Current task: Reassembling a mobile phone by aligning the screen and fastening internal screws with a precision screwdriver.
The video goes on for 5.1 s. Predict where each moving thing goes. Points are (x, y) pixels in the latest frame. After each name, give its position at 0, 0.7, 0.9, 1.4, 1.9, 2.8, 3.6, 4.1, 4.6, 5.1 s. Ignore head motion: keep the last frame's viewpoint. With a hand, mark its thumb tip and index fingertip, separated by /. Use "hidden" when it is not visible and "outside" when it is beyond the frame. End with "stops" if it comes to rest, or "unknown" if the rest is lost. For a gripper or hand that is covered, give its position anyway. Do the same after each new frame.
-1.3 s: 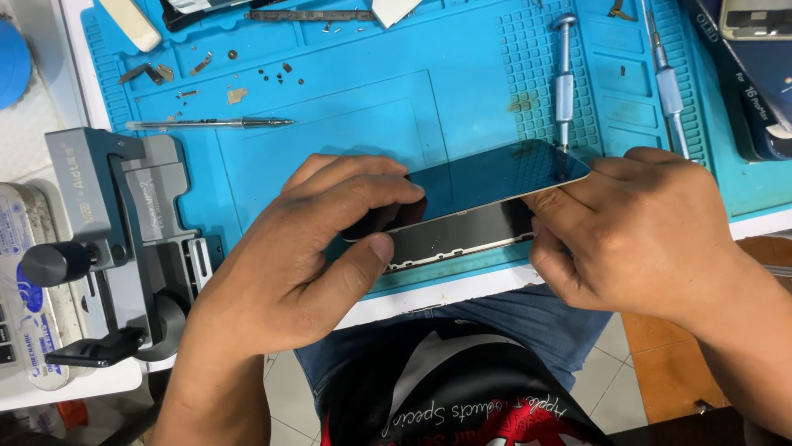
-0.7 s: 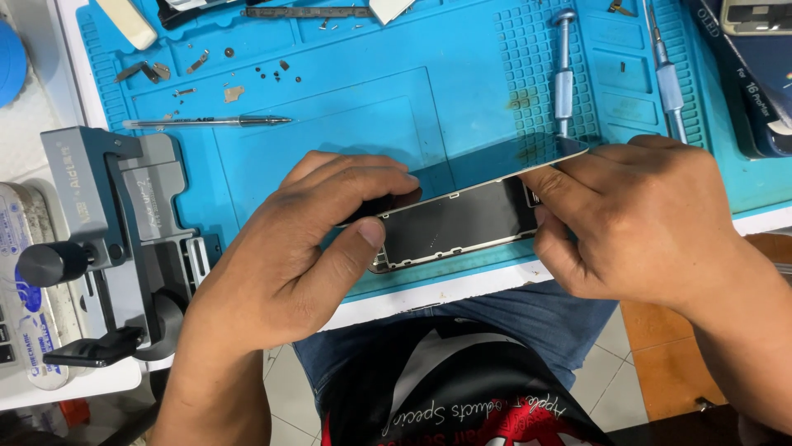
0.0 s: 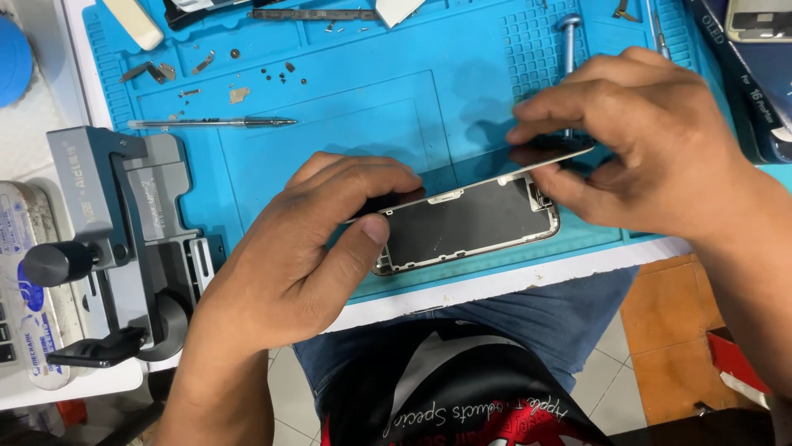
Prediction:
black phone screen panel: (470, 183) (465, 181) (465, 180) (462, 176) (462, 176) (465, 179) (466, 186) (465, 194) (464, 196) (461, 211)
left hand: (376, 219)/(414, 189) (378, 215)/(411, 187) (378, 215)/(411, 187) (380, 214)/(413, 186) (378, 213)/(412, 185) (380, 213)/(413, 183) (389, 229)/(420, 193) (391, 244)/(426, 198) (392, 244)/(425, 202) (396, 278)/(426, 210)
right hand: (527, 157)/(528, 115) (505, 162)/(533, 129) (503, 163)/(539, 128) (518, 156)/(521, 144) (519, 155)/(520, 146) (503, 164)/(535, 127) (598, 182)/(544, 143) (605, 191)/(550, 151) (606, 198)/(550, 155) (588, 237)/(548, 173)

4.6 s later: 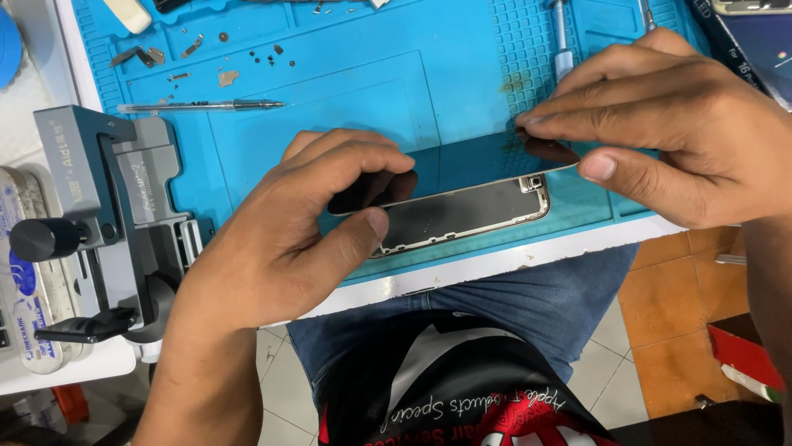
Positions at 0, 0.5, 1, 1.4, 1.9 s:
black phone screen panel: (452, 171) (450, 188) stops
left hand: (378, 217)/(411, 174) (385, 256)/(414, 186) (391, 258)/(415, 196) (394, 259)/(415, 191) (396, 253)/(418, 192)
right hand: (594, 171)/(539, 131) (577, 213)/(537, 150) (560, 218)/(536, 152) (568, 190)/(535, 149) (555, 228)/(541, 122)

